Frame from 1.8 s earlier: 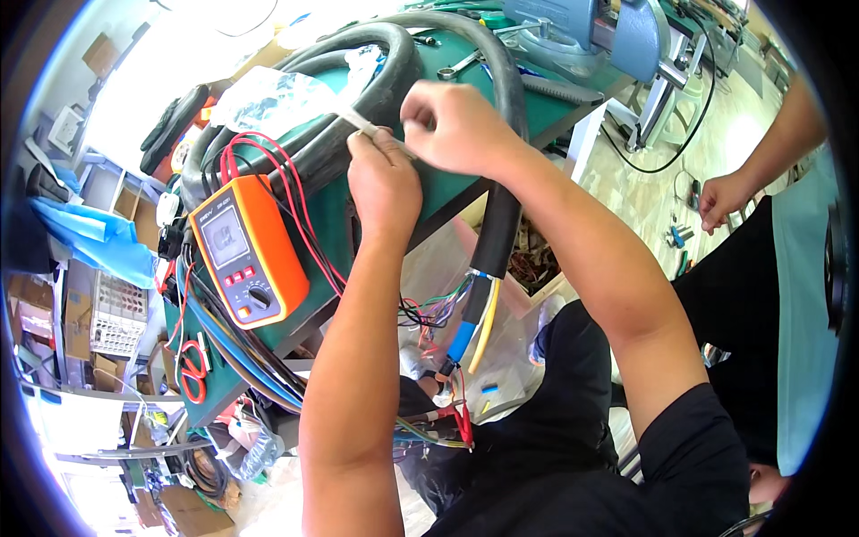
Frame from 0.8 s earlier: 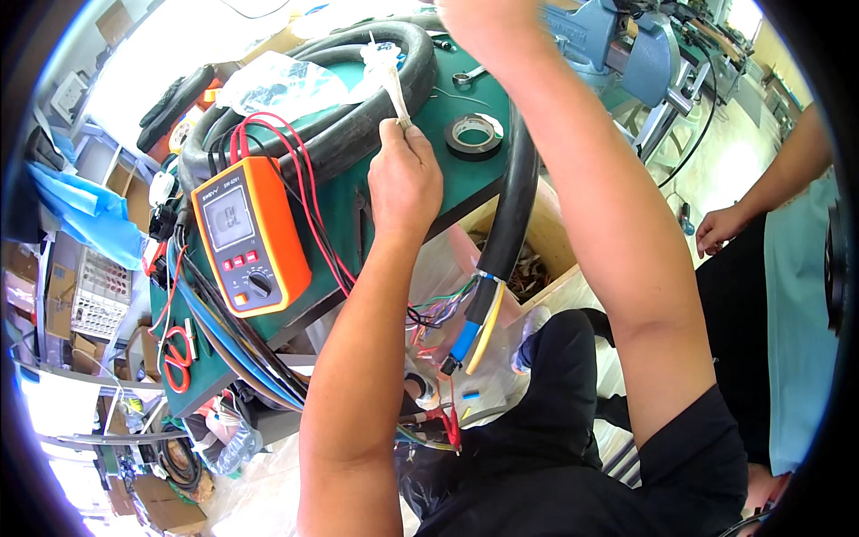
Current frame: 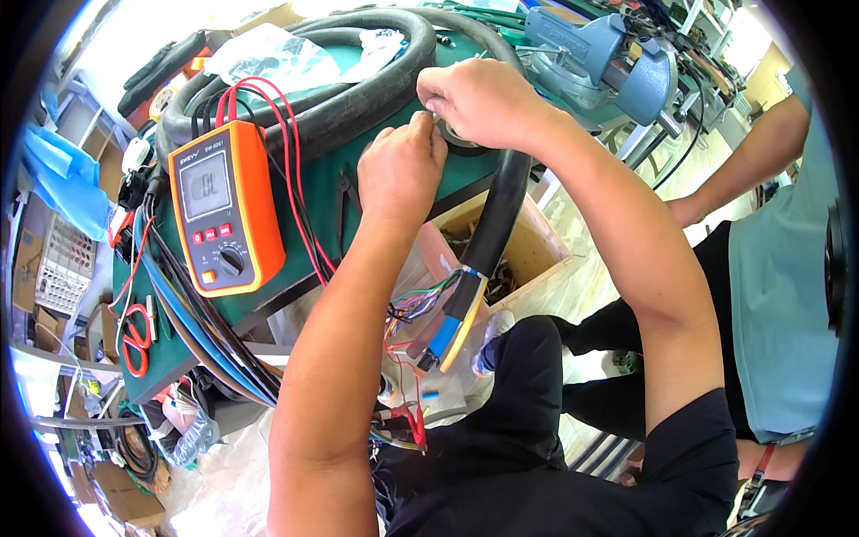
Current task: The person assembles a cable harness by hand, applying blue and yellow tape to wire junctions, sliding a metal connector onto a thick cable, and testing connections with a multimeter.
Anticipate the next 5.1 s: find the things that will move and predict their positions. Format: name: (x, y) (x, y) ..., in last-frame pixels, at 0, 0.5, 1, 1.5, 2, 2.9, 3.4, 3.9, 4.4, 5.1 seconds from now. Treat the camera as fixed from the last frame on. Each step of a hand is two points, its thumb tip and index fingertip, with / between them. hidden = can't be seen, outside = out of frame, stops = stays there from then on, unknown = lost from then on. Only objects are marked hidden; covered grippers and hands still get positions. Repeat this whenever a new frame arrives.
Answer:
bundle of white zip ties: (435, 121) (439, 118) (428, 122) (411, 179) stops
single white zip tie: hidden (446, 100) (573, 267) (488, 417) (426, 384) (438, 371) (440, 373) (441, 372) (441, 371) (409, 357)
left hand: (434, 133)/(425, 133) (437, 135)/(428, 142) (412, 133)/(404, 110) (494, 428)/(475, 410) (394, 377)/(396, 379) (421, 373)/(418, 359) (428, 371)/(430, 362) (429, 372)/(429, 363) (428, 371)/(428, 362) (372, 354)/(378, 352)
right hand: (437, 102)/(435, 103) (437, 102)/(438, 96) (576, 141)/(544, 154) (525, 309)/(484, 314) (456, 388)/(452, 386) (454, 392)/(451, 376) (451, 381)/(455, 353) (450, 381)/(455, 368) (451, 382)/(454, 366) (458, 373)/(465, 361)

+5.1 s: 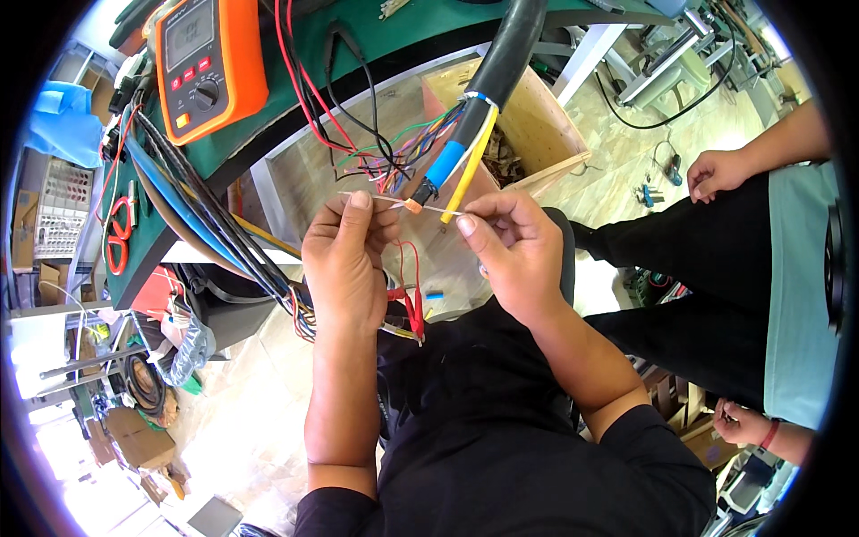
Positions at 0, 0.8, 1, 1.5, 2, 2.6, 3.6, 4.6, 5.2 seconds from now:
single white zip tie: (403, 203) (436, 201) (437, 201) (435, 199) (436, 200) (435, 199) (425, 200) (449, 212) (454, 219)
left hand: (359, 197)/(367, 198) (421, 209)/(420, 191) (422, 207)/(421, 192) (424, 208)/(423, 190) (422, 207)/(421, 194) (423, 206)/(421, 191) (441, 229)/(384, 192) (436, 219)/(440, 205) (425, 217)/(427, 201)
right hand: (460, 225)/(469, 213) (440, 215)/(456, 200) (442, 214)/(458, 199) (442, 213)/(452, 194) (439, 218)/(448, 199) (447, 210)/(451, 198) (445, 216)/(452, 205) (466, 224)/(471, 224) (480, 230)/(477, 221)

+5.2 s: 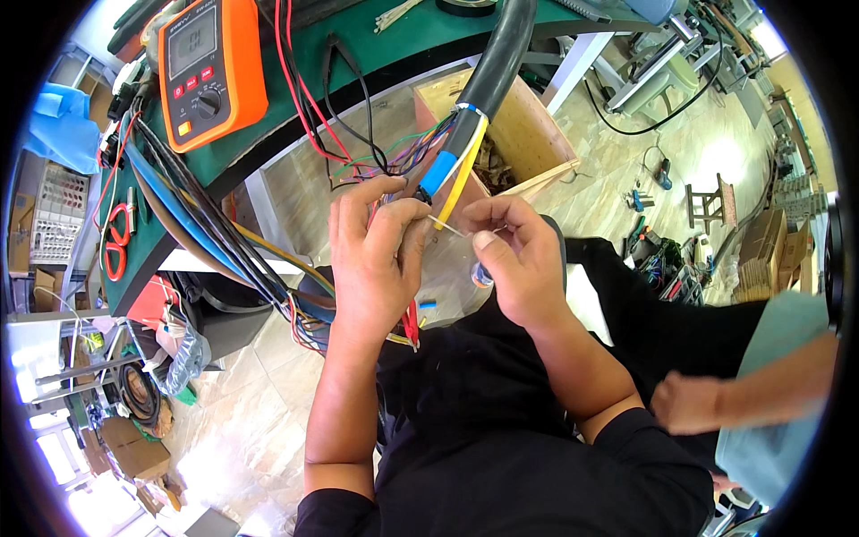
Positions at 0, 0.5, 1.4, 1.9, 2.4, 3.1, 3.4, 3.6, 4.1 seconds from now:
single white zip tie: (446, 226) (425, 216) (422, 219) (439, 232) (436, 227) (436, 229) (421, 216) (439, 235) (442, 234)
left hand: (418, 224)/(420, 209) (413, 227)/(403, 197) (419, 223)/(437, 220) (418, 221)/(433, 213) (417, 218)/(425, 214) (420, 223)/(404, 207) (427, 222)/(400, 199) (427, 222)/(402, 198) (425, 219)/(421, 213)
right hand: (471, 236)/(468, 228) (437, 235)/(442, 249) (441, 237)/(443, 250) (452, 244)/(459, 256) stops

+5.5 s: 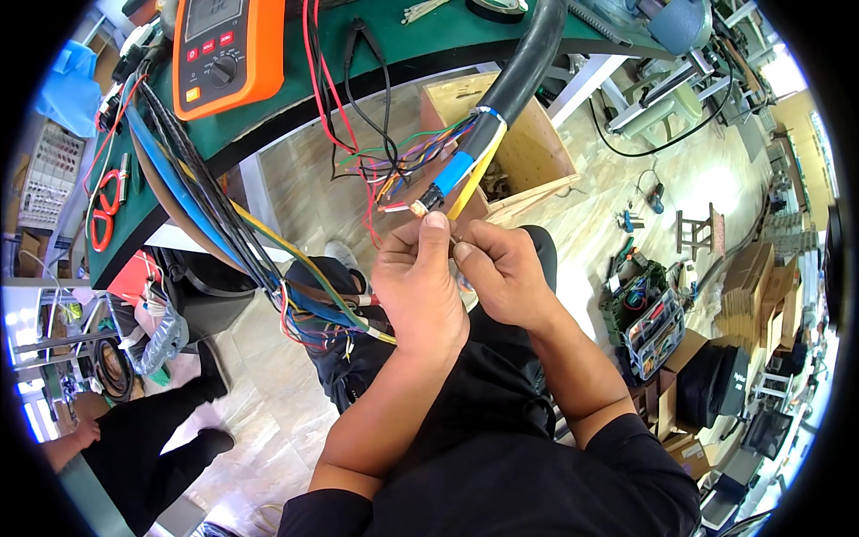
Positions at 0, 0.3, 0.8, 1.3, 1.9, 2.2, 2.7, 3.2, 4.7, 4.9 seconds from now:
single white zip tie: (454, 240) (455, 243) (455, 246) (465, 246) (477, 228) (475, 233) (456, 235) (448, 239) stops
silver metal connector pin: (123, 179) (123, 179) (123, 179) (123, 179) (123, 179) (122, 183) (207, 202) (387, 247) (410, 230) (410, 230)
left hand: (430, 214)/(438, 222) (430, 215)/(438, 224) (430, 214)/(435, 225) (446, 233)/(449, 253) (134, 191)/(125, 196) (126, 197)/(122, 207) (178, 314)/(184, 314) (367, 274)/(361, 275) (373, 259)/(370, 263) unknown
right hand: (458, 250)/(466, 266) (459, 252)/(467, 268) (460, 254)/(470, 270) (494, 245)/(489, 277) (513, 241)/(509, 273) (499, 255)/(498, 284) (474, 284)/(473, 302) (384, 272)/(364, 258) (393, 248)/(367, 258) (393, 250)/(367, 259)

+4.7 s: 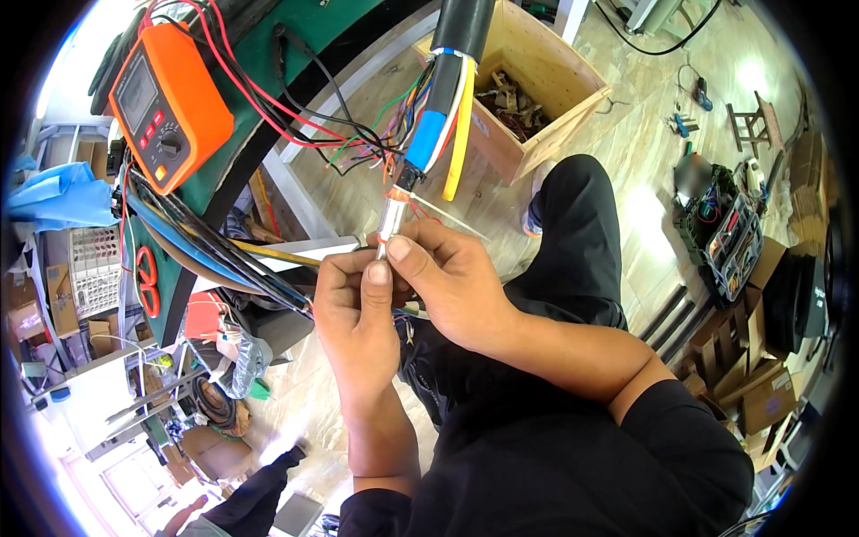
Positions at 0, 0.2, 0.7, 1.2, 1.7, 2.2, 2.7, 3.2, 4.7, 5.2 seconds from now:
right hand: (393, 240)/(377, 254) (393, 242)/(377, 255) (396, 241)/(374, 257) (400, 233)/(377, 257) (403, 236)/(376, 251) (399, 235)/(382, 250) (405, 255)/(390, 258) (504, 184)/(472, 154) (431, 190)/(417, 185) (430, 190)/(415, 185)

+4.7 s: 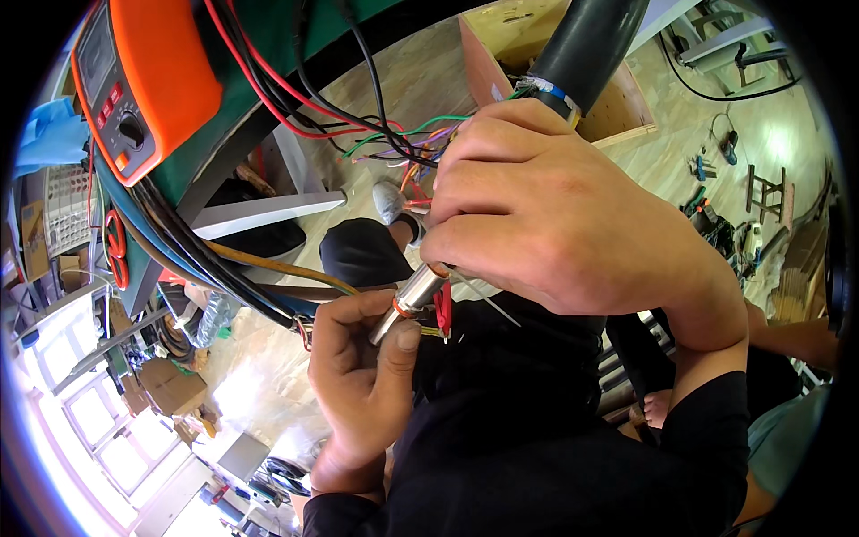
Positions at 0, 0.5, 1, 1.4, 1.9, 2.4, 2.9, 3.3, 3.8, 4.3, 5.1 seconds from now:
single white zip tie: (483, 297) (483, 297) (483, 297) (483, 297) (483, 297) (483, 297) (483, 297) (483, 297) (482, 283) (477, 270) (489, 262)
silver metal connector pin: (411, 297) (414, 292) (412, 291) (412, 290) (410, 290) (410, 292) (410, 289) (412, 286) (422, 278) (428, 268) (437, 260)
left hand: (406, 325)/(383, 300) (407, 307)/(398, 284) (408, 305)/(401, 288) (411, 314)/(394, 284) (417, 316)/(387, 281) (424, 317)/(381, 278) (421, 307)/(394, 276) (422, 306)/(401, 270) (423, 283)/(428, 281) (437, 287)/(430, 241) (444, 280)/(451, 238)
right hand: (477, 257)/(463, 250) (474, 255)/(460, 249) (487, 270)/(459, 254) (499, 266)/(445, 245) (495, 266)/(457, 251) (497, 266)/(451, 246) (499, 262)/(452, 246) (499, 247)/(475, 226) (490, 315)/(498, 301) (491, 305)/(499, 304) (505, 282)/(509, 280)

